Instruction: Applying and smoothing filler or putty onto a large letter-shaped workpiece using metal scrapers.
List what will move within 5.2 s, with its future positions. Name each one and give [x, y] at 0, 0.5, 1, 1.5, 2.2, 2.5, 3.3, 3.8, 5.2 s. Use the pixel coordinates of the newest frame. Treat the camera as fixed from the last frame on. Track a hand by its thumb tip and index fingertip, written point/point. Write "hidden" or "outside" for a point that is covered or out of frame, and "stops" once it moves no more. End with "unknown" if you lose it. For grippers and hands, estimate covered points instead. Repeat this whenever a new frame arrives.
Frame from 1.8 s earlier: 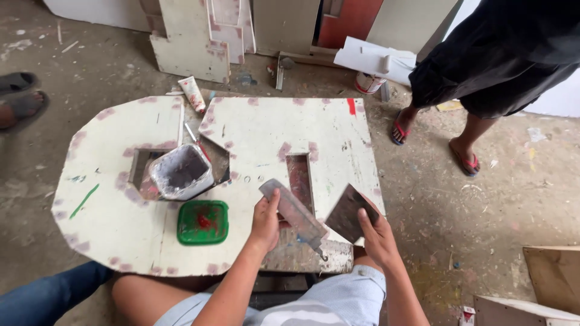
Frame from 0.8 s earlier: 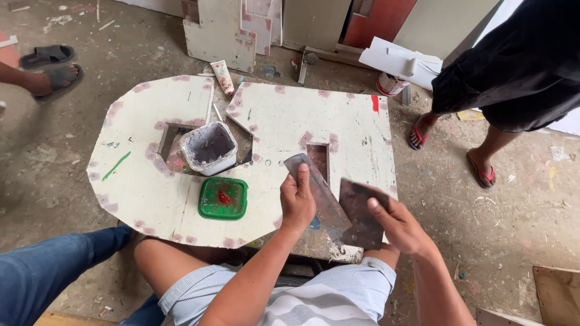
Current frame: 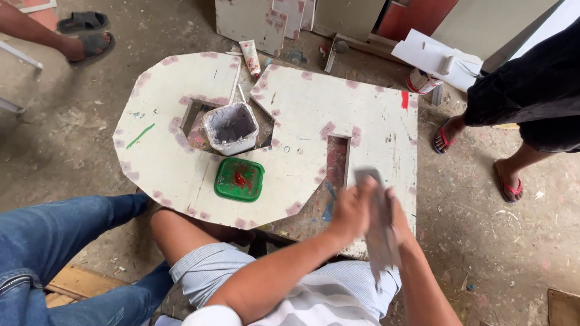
narrow metal scraper with hook: [377, 222] [328, 172] [349, 180] [324, 203] [319, 222] [336, 194] [351, 180] [343, 174] [318, 183]
wide dark metal scraper: [390, 222] [392, 221] [371, 213] [409, 189] [359, 200] [376, 220] [413, 190] [391, 239] [424, 218]
left hand: [369, 178]/[375, 208] [331, 174]/[313, 160] [356, 193]/[348, 172] [330, 176]/[329, 196] [338, 184]/[351, 201] [328, 166]/[339, 179] [344, 171]/[341, 189] [333, 163]/[338, 176] [313, 173]/[315, 181]
right hand: [385, 193]/[373, 198] [402, 209]/[402, 201] [380, 197]/[384, 197] [430, 182]/[434, 179] [360, 192]/[371, 186] [381, 202]/[391, 196] [434, 198]/[437, 194] [393, 232]/[378, 238] [441, 211]/[442, 197]

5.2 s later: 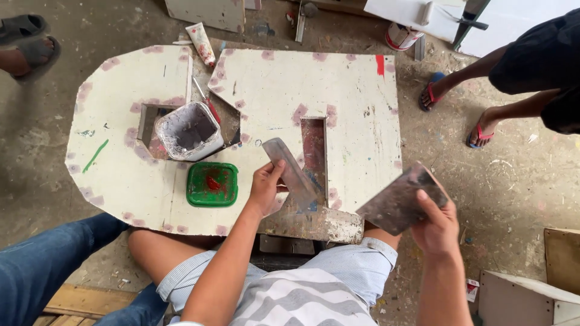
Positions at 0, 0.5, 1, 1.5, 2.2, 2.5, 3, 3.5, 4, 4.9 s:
narrow metal scraper with hook: [291, 174] [286, 164] [282, 171] [281, 171] [282, 170] [281, 166] [283, 169] [290, 161] [309, 174] [280, 150]
wide dark metal scraper: [403, 199] [438, 132] [409, 60] [396, 63] [412, 61] [408, 61] [406, 63] [439, 141] [343, 181] [380, 192]
left hand: [283, 164]/[287, 171] [281, 150]/[284, 157] [282, 155]/[285, 159] [282, 156]/[285, 159] [283, 153]/[285, 156] [284, 149]/[286, 153] [286, 152]/[287, 157] [286, 150]/[289, 152] [303, 155]/[296, 178] [271, 149]/[278, 154]
right hand: [420, 191]/[420, 174] [437, 136]/[437, 113] [410, 62]/[398, 55] [399, 71]/[389, 61] [400, 72]/[388, 60] [402, 71]/[388, 65] [394, 77]/[384, 63] [436, 149]/[429, 126] [354, 172]/[346, 157] [393, 173]/[388, 171]

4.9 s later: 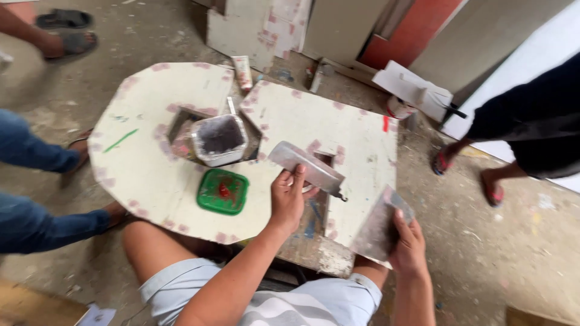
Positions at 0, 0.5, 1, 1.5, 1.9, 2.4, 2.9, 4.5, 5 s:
narrow metal scraper with hook: [308, 168] [330, 180] [290, 192] [286, 192] [285, 192] [286, 190] [286, 189] [286, 189] [320, 215]
wide dark metal scraper: [383, 225] [350, 218] [427, 210] [416, 127] [402, 120] [404, 123] [405, 119] [424, 275] [441, 279]
left hand: [301, 166]/[305, 172] [334, 189]/[333, 196] [292, 179]/[298, 180] [288, 177]/[291, 180] [288, 179]/[291, 183] [288, 178]/[291, 182] [288, 176]/[291, 181] [288, 173]/[289, 178] [311, 207]/[313, 210]
right hand: [397, 209]/[392, 208] [362, 203]/[361, 198] [444, 211]/[452, 194] [418, 130]/[405, 120] [406, 120]/[395, 114] [403, 132]/[388, 117] [406, 125]/[394, 117] [422, 276]/[417, 263] unknown

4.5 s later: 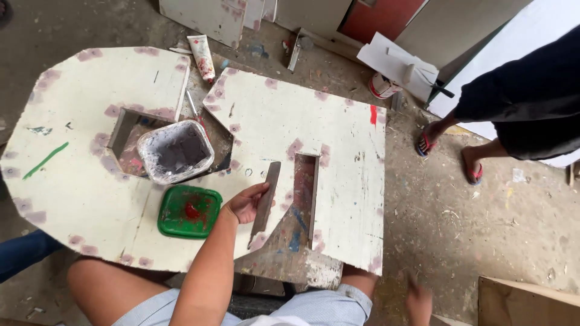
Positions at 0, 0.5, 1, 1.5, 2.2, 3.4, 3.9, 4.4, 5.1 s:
narrow metal scraper with hook: [266, 204] [305, 237] [271, 278] [245, 256] [263, 242] [256, 249] [255, 246] [255, 250] [288, 255]
wide dark metal scraper: [413, 283] [432, 292] [455, 303] [338, 239] [318, 244] [320, 258] [318, 257] [316, 265] [297, 297]
left hand: [268, 185]/[269, 191] [295, 228]/[298, 231] [259, 259]/[263, 270] [235, 236]/[222, 261] [257, 229]/[258, 225] [254, 234]/[250, 242] [251, 229]/[248, 233] [254, 231]/[247, 240] [296, 236]/[278, 248]

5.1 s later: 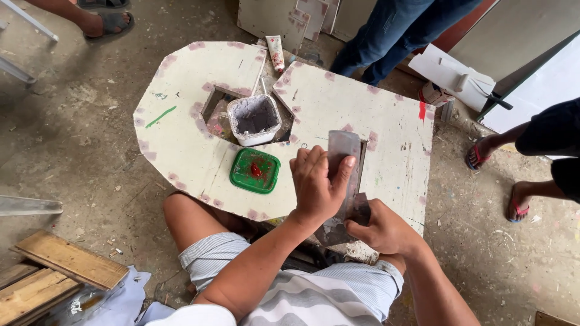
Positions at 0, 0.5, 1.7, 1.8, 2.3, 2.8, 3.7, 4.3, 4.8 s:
narrow metal scraper with hook: [343, 177] [345, 178] [333, 163] [335, 164] [342, 163] [332, 159] [329, 165] [361, 210] [391, 221]
wide dark metal scraper: [344, 224] [342, 227] [341, 228] [341, 229] [342, 233] [343, 221] [391, 224] [402, 213] [416, 173]
left hand: [351, 160]/[334, 175] [351, 162]/[335, 178] [338, 143]/[330, 163] [341, 144]/[330, 164] [351, 147]/[337, 165] [338, 138]/[329, 161] [332, 139]/[333, 165] [380, 178]/[370, 200] [397, 195]/[390, 216]
right hand: [344, 225]/[359, 236] [348, 227]/[358, 237] [347, 202]/[351, 213] [347, 204]/[349, 215] [349, 205]/[353, 217] [354, 211]/[352, 211] [388, 206]/[380, 187] [388, 186]/[375, 177] [436, 149]/[398, 135]

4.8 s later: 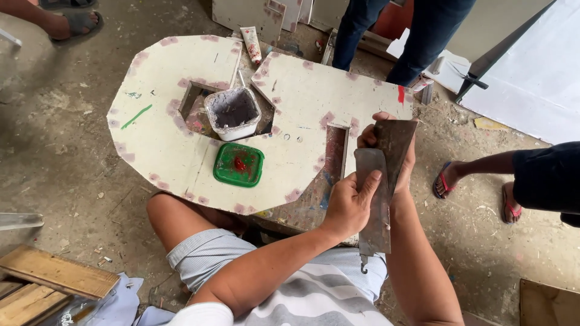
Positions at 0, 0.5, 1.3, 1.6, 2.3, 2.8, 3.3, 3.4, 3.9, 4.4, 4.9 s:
narrow metal scraper with hook: [373, 201] [350, 157] [366, 202] [331, 171] [298, 152] [315, 155] [343, 182] [340, 186] [311, 188] [310, 183] [305, 189]
wide dark metal scraper: [395, 152] [371, 187] [398, 162] [375, 171] [355, 216] [359, 194] [369, 191] [373, 186] [380, 191] [362, 212] [353, 214]
left hand: [377, 174]/[373, 196] [353, 129]/[358, 158] [371, 171]/[368, 196] [335, 135]/[337, 162] [283, 135]/[294, 143] [329, 163]/[311, 140] [351, 187]/[354, 175] [344, 186]/[349, 180] [315, 165]/[323, 179] [312, 157]/[321, 174] [323, 154]/[319, 179]
right hand: [412, 127]/[376, 116] [389, 168]/[358, 148] [423, 146]/[386, 120] [390, 153]/[386, 141] [359, 210]/[355, 219] [366, 184]/[367, 185] [369, 178]/[375, 182] [372, 174]/[379, 178] [376, 183]/[381, 180] [355, 212]/[350, 204] [352, 203]/[351, 196]

